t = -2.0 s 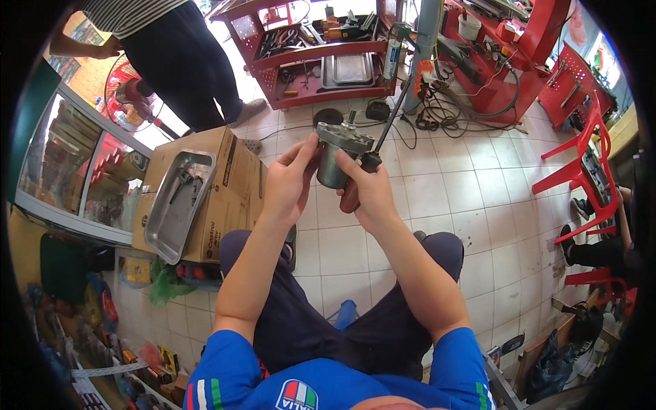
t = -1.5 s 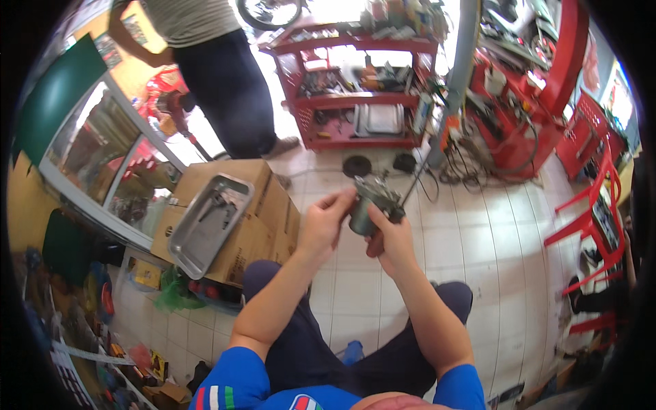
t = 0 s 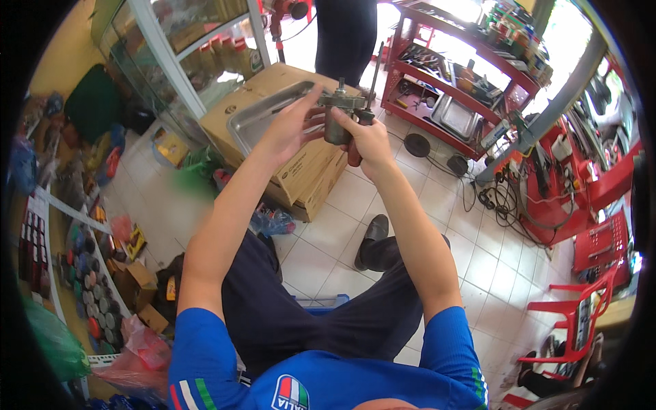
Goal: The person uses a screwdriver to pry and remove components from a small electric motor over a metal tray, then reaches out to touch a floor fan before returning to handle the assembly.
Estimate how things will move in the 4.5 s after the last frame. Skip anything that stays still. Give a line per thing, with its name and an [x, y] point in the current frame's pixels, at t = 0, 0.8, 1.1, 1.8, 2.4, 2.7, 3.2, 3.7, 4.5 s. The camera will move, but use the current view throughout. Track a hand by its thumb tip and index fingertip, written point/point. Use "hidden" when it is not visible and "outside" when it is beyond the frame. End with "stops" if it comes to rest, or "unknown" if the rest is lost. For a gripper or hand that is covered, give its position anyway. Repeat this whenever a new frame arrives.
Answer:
small grey metal electric motor: [339, 115] [262, 104] [267, 106] [288, 102] [286, 104] [285, 103] [282, 105] [267, 107] [279, 108]
red and black handled screwdriver: [366, 113] [328, 105] [313, 130] [328, 134] [325, 134] [324, 135] [323, 135] [306, 133] [315, 140]
left hand: [317, 89]/[329, 98] [241, 85]/[263, 87] [248, 87]/[265, 92] [274, 84]/[284, 86] [271, 86]/[281, 88] [271, 85]/[280, 88] [269, 86]/[276, 88] [270, 89]/[263, 89] [282, 88]/[271, 91]
right hand: [335, 113]/[344, 124] [315, 117]/[326, 113] [314, 145]/[320, 127] [328, 148]/[337, 133] [326, 148]/[334, 132] [325, 149]/[334, 132] [324, 147]/[333, 137] [312, 142]/[316, 139] [322, 152]/[328, 149]

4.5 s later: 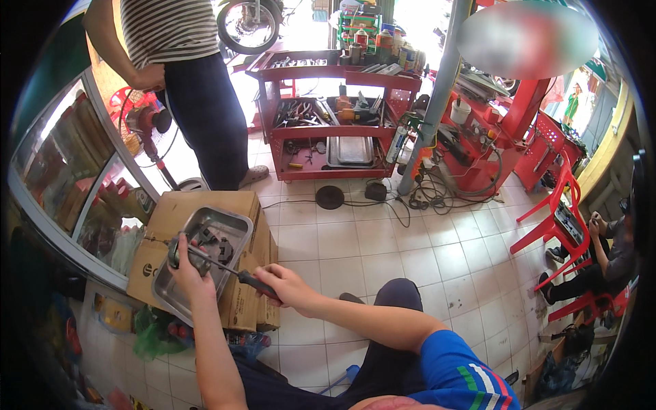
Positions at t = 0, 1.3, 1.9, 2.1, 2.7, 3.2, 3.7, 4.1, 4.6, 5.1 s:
small grey metal electric motor: [191, 256] [185, 259] [185, 257] [189, 259] [188, 262] [189, 261] [186, 263] [197, 262] [181, 237] hidden
red and black handled screwdriver: [241, 275] [242, 268] [238, 258] [246, 256] [238, 275] [238, 273] [230, 268] [239, 273] [314, 202] hidden
left hand: [182, 236]/[174, 240] [165, 243]/[168, 251] [158, 248]/[164, 251] [164, 245]/[168, 252] [169, 242]/[167, 250] [173, 241]/[168, 249] [169, 243]/[167, 248] [181, 240]/[180, 245] [180, 221]/[177, 218] [258, 187]/[256, 186]
right hand: [254, 285]/[257, 274] [267, 273]/[266, 268] [264, 274]/[266, 249] [269, 259]/[270, 244] [259, 279]/[257, 271] [261, 281]/[262, 265] [256, 279]/[257, 254] [258, 283]/[261, 260] [316, 196]/[308, 201] [333, 171]/[328, 175]

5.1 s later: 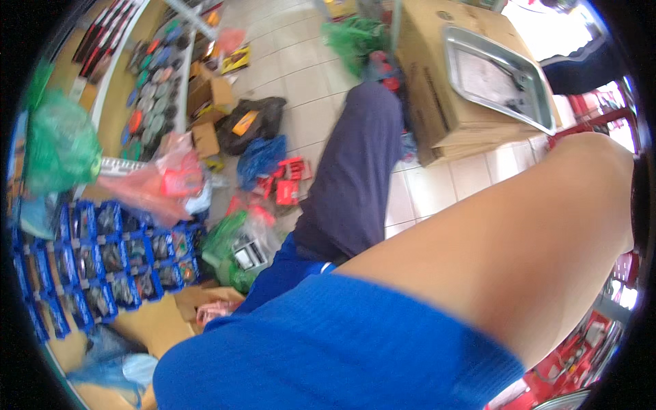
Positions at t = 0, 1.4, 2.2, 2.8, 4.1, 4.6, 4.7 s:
small grey metal electric motor: hidden [602, 251] [485, 70] [494, 79] [479, 63] stops
red and black handled screwdriver: hidden [562, 142] [513, 132] [519, 141] [500, 118] stops
left hand: [598, 146]/[593, 140] [617, 201]/[612, 199] [482, 34]/[496, 55] [492, 44]/[503, 64] [493, 43]/[488, 45] stops
right hand: [593, 211]/[589, 206] [561, 155]/[558, 151] [503, 169]/[521, 152] [508, 175]/[527, 158] [518, 147]/[497, 135] [479, 162]/[503, 126] [485, 165]/[508, 130]

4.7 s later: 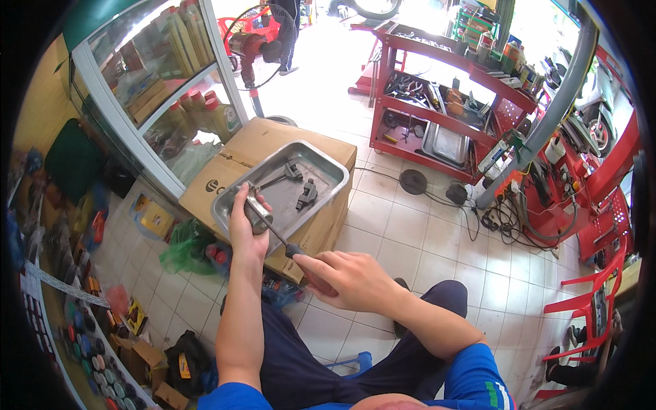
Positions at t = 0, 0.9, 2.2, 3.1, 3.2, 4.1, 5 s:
small grey metal electric motor: [255, 212] [253, 212] [247, 210] [245, 209] [242, 210] [246, 208] [241, 201]
red and black handled screwdriver: [289, 248] [290, 242] [288, 245] [295, 240] [292, 239] [289, 243] [310, 240]
left hand: [243, 185]/[249, 188] [243, 186]/[246, 188] [237, 187]/[239, 187] [241, 186]/[237, 186] [237, 186]/[234, 187] [242, 185]/[239, 186] [217, 185]/[237, 178]
right hand: [317, 288]/[299, 258] [313, 278]/[315, 238] [316, 278]/[326, 262] [330, 245]/[318, 275] [317, 256]/[320, 267] [317, 269]/[315, 287] [317, 278]/[324, 284]

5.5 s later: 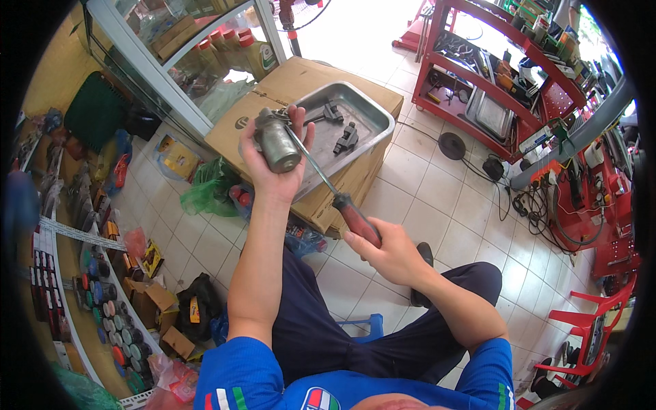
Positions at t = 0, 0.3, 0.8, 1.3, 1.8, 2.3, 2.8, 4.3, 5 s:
small grey metal electric motor: [276, 141] [275, 141] [276, 141] [279, 142] [280, 144] [271, 145] [258, 145] [265, 143] [269, 138]
red and black handled screwdriver: [338, 197] [338, 198] [338, 197] [343, 191] [338, 197] [337, 182] [320, 181] [322, 194] [336, 201]
left hand: [250, 122]/[279, 111] [247, 122]/[271, 113] [247, 122]/[272, 113] [251, 121]/[278, 110] [252, 125]/[280, 112] [245, 126]/[269, 117] [233, 129]/[256, 122] [243, 126]/[268, 123] [241, 117]/[276, 112]
right hand: [346, 236]/[359, 243] [346, 234]/[359, 247] [348, 231]/[358, 243] [350, 227]/[373, 230] [370, 202]/[352, 228] [382, 202]/[353, 206] [353, 220]/[371, 205] [348, 220]/[341, 233] [448, 317]/[450, 319]

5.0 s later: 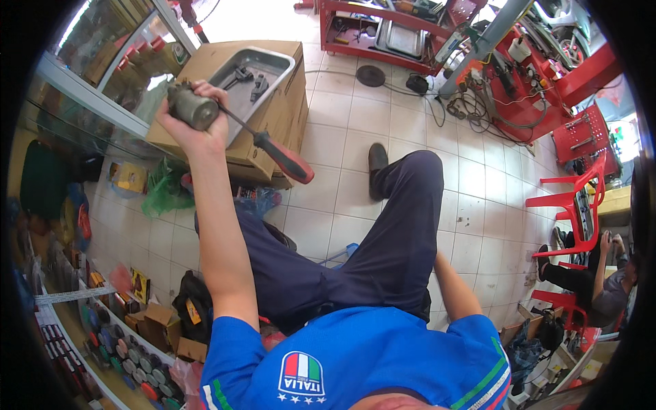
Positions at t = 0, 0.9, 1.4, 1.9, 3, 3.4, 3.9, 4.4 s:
small grey metal electric motor: [191, 107] [191, 77] [216, 99] [210, 86] [198, 130] [192, 167] [202, 165] [212, 154]
red and black handled screwdriver: [257, 136] [257, 84] [287, 102] [280, 89] [263, 104] [255, 67] [250, 64] [239, 63]
blue plastic stool: [348, 252] [370, 205] [373, 188] [377, 165] stops
left hand: [166, 98]/[190, 85] [169, 72]/[187, 69] [187, 95]/[206, 87] [181, 83]/[201, 74] [174, 132]/[184, 123] [164, 169]/[172, 163] [180, 154]/[181, 163] [192, 145]/[190, 149]
right hand: [418, 226]/[421, 228] [417, 183]/[421, 189] [388, 164]/[390, 167] [342, 47]/[339, 50] [293, 104]/[274, 97] [283, 78]/[273, 65] [269, 73]/[264, 65] [262, 73]/[254, 60]

